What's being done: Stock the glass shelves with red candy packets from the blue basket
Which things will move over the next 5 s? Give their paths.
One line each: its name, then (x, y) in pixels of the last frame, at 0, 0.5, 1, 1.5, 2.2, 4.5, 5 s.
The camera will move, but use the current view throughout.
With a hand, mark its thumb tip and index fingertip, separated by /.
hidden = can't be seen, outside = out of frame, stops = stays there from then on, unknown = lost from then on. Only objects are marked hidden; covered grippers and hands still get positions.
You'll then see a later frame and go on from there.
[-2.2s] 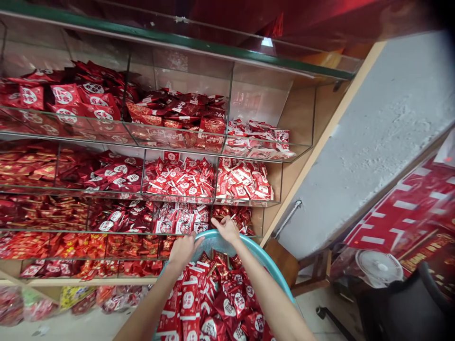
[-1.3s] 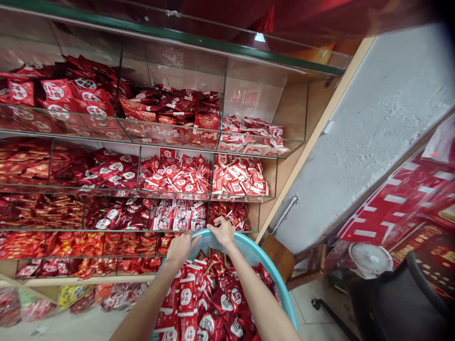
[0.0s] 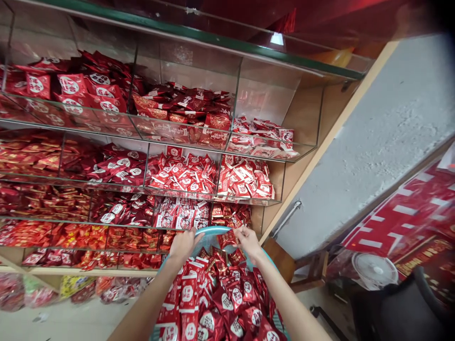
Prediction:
red and gold candy packet: (227, 240) (225, 251) hidden hidden hidden hidden hidden
right hand: (234, 229)/(235, 234) (223, 237)/(223, 241) (223, 213)/(228, 211) (227, 221)/(234, 219) (240, 250)/(236, 250) (229, 223)/(231, 219) (236, 223)/(236, 216)

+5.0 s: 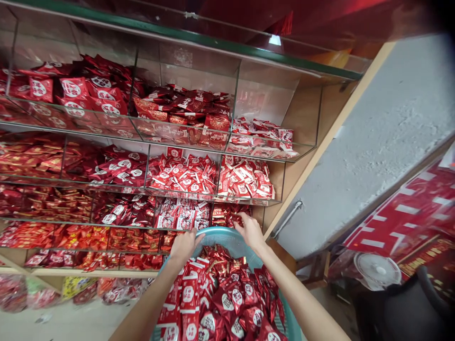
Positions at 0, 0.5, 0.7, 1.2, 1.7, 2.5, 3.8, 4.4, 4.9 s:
red and gold candy packet: hidden hidden hidden hidden (224, 219) (231, 242) (223, 273) stops
right hand: (237, 223)/(236, 216) (244, 259)/(240, 254) (241, 266)/(242, 257) (237, 261)/(230, 255) (226, 218)/(227, 223) (242, 244)/(243, 244) (231, 244)/(233, 247) (223, 220)/(222, 221) (240, 228)/(238, 232)

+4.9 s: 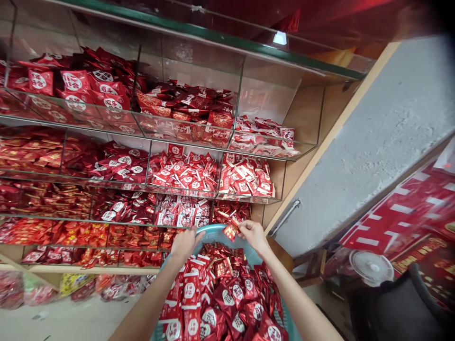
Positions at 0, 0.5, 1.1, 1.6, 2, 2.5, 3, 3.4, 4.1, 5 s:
red and gold candy packet: (232, 229) (239, 257) (237, 260) (237, 260) (237, 260) hidden hidden hidden hidden hidden
red and gold candy packet: hidden hidden hidden hidden (233, 228) (244, 247) hidden hidden hidden hidden
right hand: (240, 226)/(238, 229) (248, 258)/(250, 260) (239, 231)/(237, 231) (229, 215)/(227, 217) (242, 225)/(243, 228) (245, 239)/(245, 241) (228, 222)/(226, 226) (235, 212)/(232, 215) (235, 225)/(233, 228) (222, 225)/(215, 218)

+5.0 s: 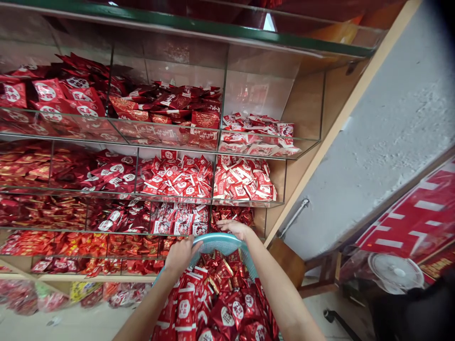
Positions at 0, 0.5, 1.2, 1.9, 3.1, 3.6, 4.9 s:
right hand: (221, 231)/(215, 224) (219, 232)/(214, 225) (218, 229)/(214, 224) (228, 219)/(223, 213) (253, 228)/(249, 225) (249, 228)/(247, 219) (242, 225)/(245, 218)

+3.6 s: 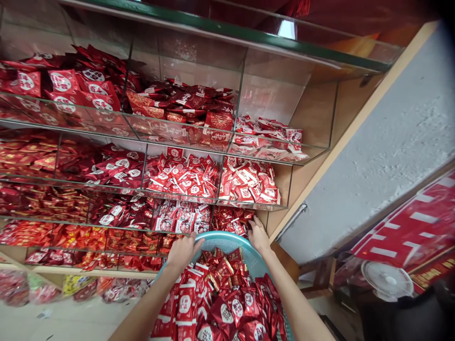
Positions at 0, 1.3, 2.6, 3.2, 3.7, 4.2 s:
red and gold candy packet: hidden hidden hidden (230, 224) (226, 244) (216, 255)
right hand: (250, 230)/(247, 221) (243, 226)/(246, 219) (226, 220)/(226, 220) (234, 217)/(231, 218) (234, 238)/(234, 243) (218, 244)/(216, 246)

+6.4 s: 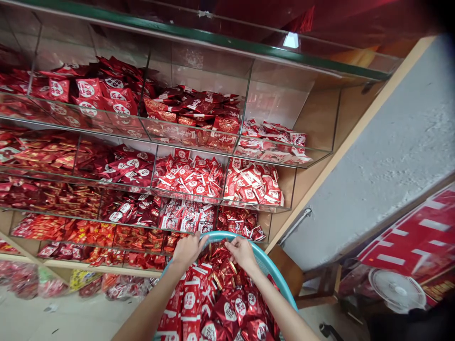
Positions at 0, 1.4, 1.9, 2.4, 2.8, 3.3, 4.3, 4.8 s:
blue plastic basket: (225, 301) (224, 302) (225, 303) (224, 303) (224, 303) (224, 296) (222, 294) (222, 293)
red and gold candy packet: hidden hidden hidden (231, 223) (229, 252) (223, 272) hidden hidden
right hand: (227, 241)/(232, 248) (220, 230)/(225, 233) (221, 226)/(227, 229) (233, 218)/(234, 222) (238, 249)/(241, 252) (222, 261)/(228, 264) unknown

